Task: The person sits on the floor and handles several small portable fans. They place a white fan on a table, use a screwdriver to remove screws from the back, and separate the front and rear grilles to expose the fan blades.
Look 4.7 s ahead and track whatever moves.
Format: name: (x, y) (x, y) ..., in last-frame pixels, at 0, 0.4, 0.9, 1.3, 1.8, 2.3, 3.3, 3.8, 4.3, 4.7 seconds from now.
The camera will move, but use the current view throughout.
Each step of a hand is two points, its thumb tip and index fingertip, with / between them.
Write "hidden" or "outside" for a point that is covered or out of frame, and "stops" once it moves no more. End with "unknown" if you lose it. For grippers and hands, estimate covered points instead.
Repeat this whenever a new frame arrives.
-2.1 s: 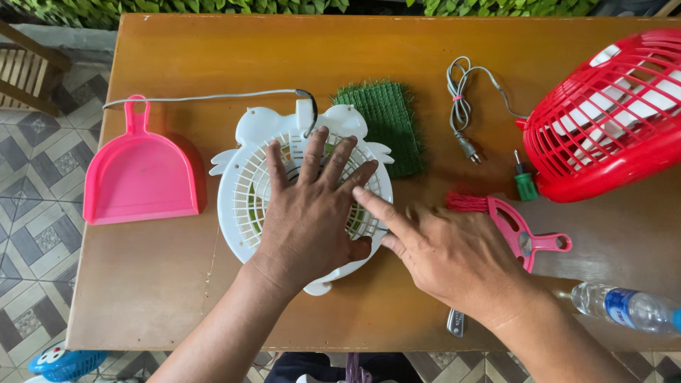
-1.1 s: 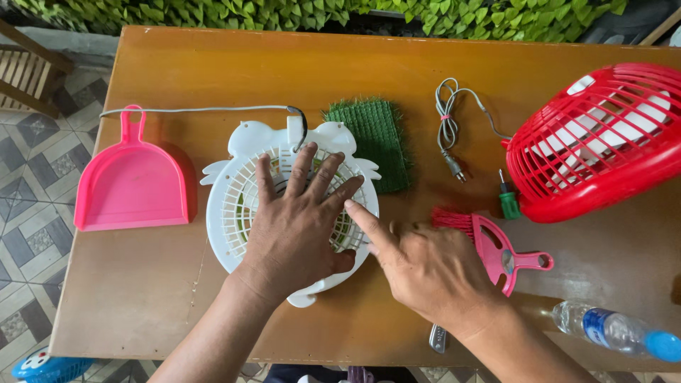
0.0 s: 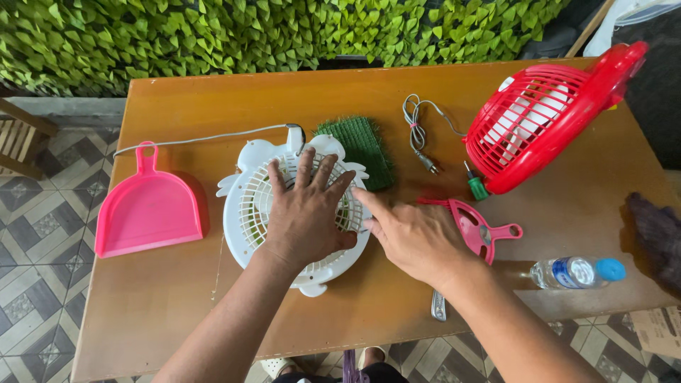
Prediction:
yellow and black screwdriver: (364, 231) (369, 231) (369, 231) (411, 217) (377, 197) (373, 198) (361, 198) (355, 198) stops
left hand: (352, 241)/(349, 171) (352, 241)/(349, 168) (352, 244)/(352, 169) (346, 239)/(357, 190) (355, 251)/(356, 190) (357, 254)/(358, 190) (356, 249)/(354, 188) (356, 210)/(352, 187) (363, 205)/(358, 190) (363, 208)/(357, 192)
right hand: (383, 231)/(353, 190) (385, 232)/(336, 190) (395, 233)/(348, 198) (417, 215)/(419, 212) (390, 201)/(390, 196) (389, 200)/(393, 193) (373, 196)/(333, 161) (359, 190)/(350, 132) (368, 191)/(368, 180) (368, 195)/(367, 184)

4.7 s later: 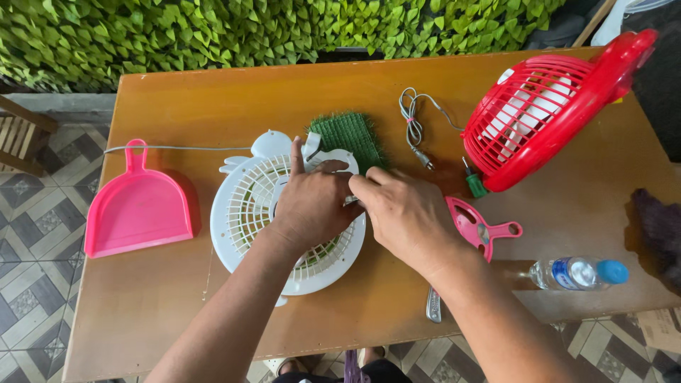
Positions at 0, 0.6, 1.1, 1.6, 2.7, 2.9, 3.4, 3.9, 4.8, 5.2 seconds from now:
yellow and black screwdriver: (351, 200) (363, 201) (366, 198) (364, 193) (361, 194) (362, 195) (370, 196) (364, 196) (370, 196) (415, 154)
left hand: (363, 212)/(357, 195) (370, 214)/(365, 200) (345, 201)/(359, 169) (327, 185)/(333, 144) (323, 184)/(327, 142) (324, 186)/(330, 144) (326, 186)/(331, 145) (326, 186)/(332, 144) (328, 185)/(337, 142) (285, 192)/(285, 151)
right hand: (367, 200)/(366, 189) (366, 192)/(380, 188) (385, 188)/(382, 167) (383, 189)/(353, 162) (372, 187)/(345, 136) (379, 187)/(359, 154) (387, 188)/(353, 152) (377, 190)/(348, 151) (376, 191)/(350, 146) (421, 156)/(407, 140)

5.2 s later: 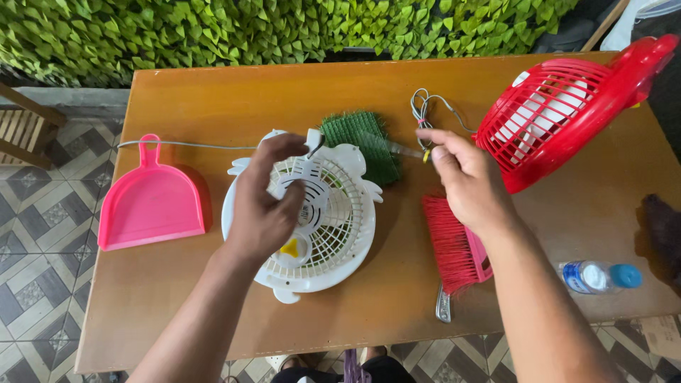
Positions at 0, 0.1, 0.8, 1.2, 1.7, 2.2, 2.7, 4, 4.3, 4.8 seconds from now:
white portable fan: (300, 215) (298, 214) (284, 231) (294, 229) (291, 230) (286, 234) stops
yellow and black screwdriver: (421, 154) (420, 153) (381, 234) (410, 181) (420, 162) outside (539, 183) hidden hidden hidden
green artificial turf piece: (360, 146) (360, 146) (360, 146) (360, 146) (383, 139) outside (613, 133) stops
left hand: (291, 191)/(292, 150) (247, 213)/(225, 179) (214, 219)/(208, 193) (280, 213)/(250, 176) (307, 224)/(273, 169) (366, 216)/(325, 172) (335, 209)/(310, 165) (349, 248)/(316, 188) stops
right hand: (427, 156)/(413, 139) (431, 156)/(417, 153) (388, 233)/(377, 235) (418, 188)/(420, 192) (401, 167)/(418, 167) outside (541, 194)/(529, 186) (390, 209)/(369, 190) (391, 217)/(368, 185) (393, 221)/(355, 194)

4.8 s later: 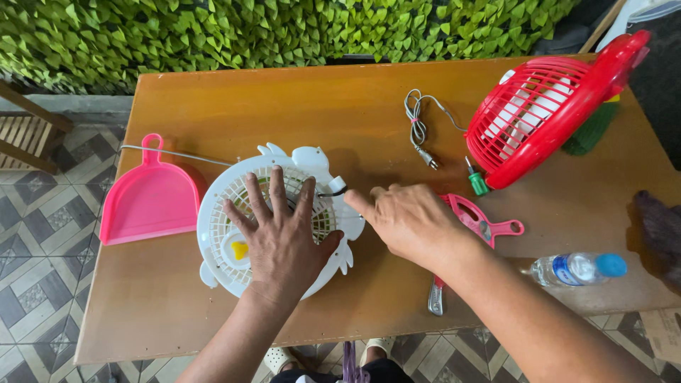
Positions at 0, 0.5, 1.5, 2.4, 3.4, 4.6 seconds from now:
left hand: (340, 235)/(307, 177) (363, 231)/(377, 188) (362, 233)/(372, 216) (357, 222)/(355, 220) (362, 219)/(359, 217) (363, 218)/(365, 207)
right hand: (381, 212)/(343, 186) (341, 233)/(355, 159) (375, 225)/(368, 215) (389, 216)/(373, 202) (388, 211)/(376, 199) (369, 206)/(382, 199)

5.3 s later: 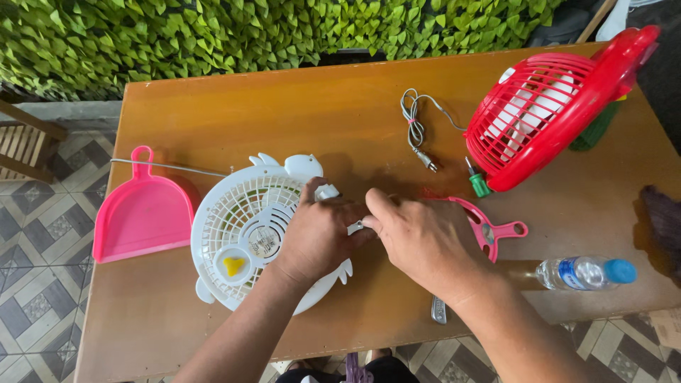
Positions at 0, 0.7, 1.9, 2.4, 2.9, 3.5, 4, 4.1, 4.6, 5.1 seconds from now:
yellow and black screwdriver: (359, 224) (363, 223) (374, 217) (370, 220) (368, 216) (362, 219) (357, 221) (356, 221) (362, 220) (362, 221)
left hand: (368, 233)/(368, 212) (366, 231)/(367, 217) (369, 229)/(376, 209) (377, 236)/(373, 220) (367, 234)/(371, 208) (335, 213)/(353, 189) (319, 193)/(328, 160) (310, 185)/(317, 151) (307, 195)/(295, 176) (306, 197)/(294, 178)
right hand: (370, 222)/(387, 212) (369, 222)/(378, 209) (367, 231)/(373, 205) (375, 224)/(385, 219) (362, 227)/(385, 213) (371, 220)/(365, 200) (376, 216)/(347, 187) (368, 218)/(363, 191) (384, 211)/(357, 183) (374, 224)/(336, 184)

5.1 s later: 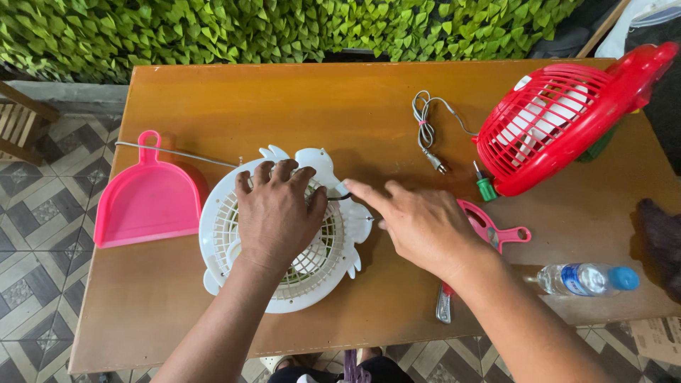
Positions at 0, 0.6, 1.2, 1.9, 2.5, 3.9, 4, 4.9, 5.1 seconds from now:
white portable fan: (280, 231) (279, 228) (295, 227) (284, 228) (280, 227) (283, 225) (283, 226) (283, 219) (282, 219)
yellow and black screwdriver: (375, 219) (380, 161) (371, 171) (356, 175) (356, 177) (352, 150) (352, 147) hidden hidden
left hand: (319, 192)/(307, 172) (334, 214)/(326, 188) (344, 206)/(335, 184) (335, 200)/(331, 182) (338, 209)/(331, 191) (363, 172)/(359, 169) (364, 171)/(358, 166) (364, 165)/(367, 156) (362, 161)/(358, 152)
right hand: (386, 223)/(351, 181) (367, 161)/(374, 159) (375, 157)/(384, 158) (361, 156)/(354, 148) (368, 168)/(342, 154) (357, 145)/(359, 136) (357, 147)/(356, 135) (362, 138)/(363, 130) (359, 140)/(375, 132)

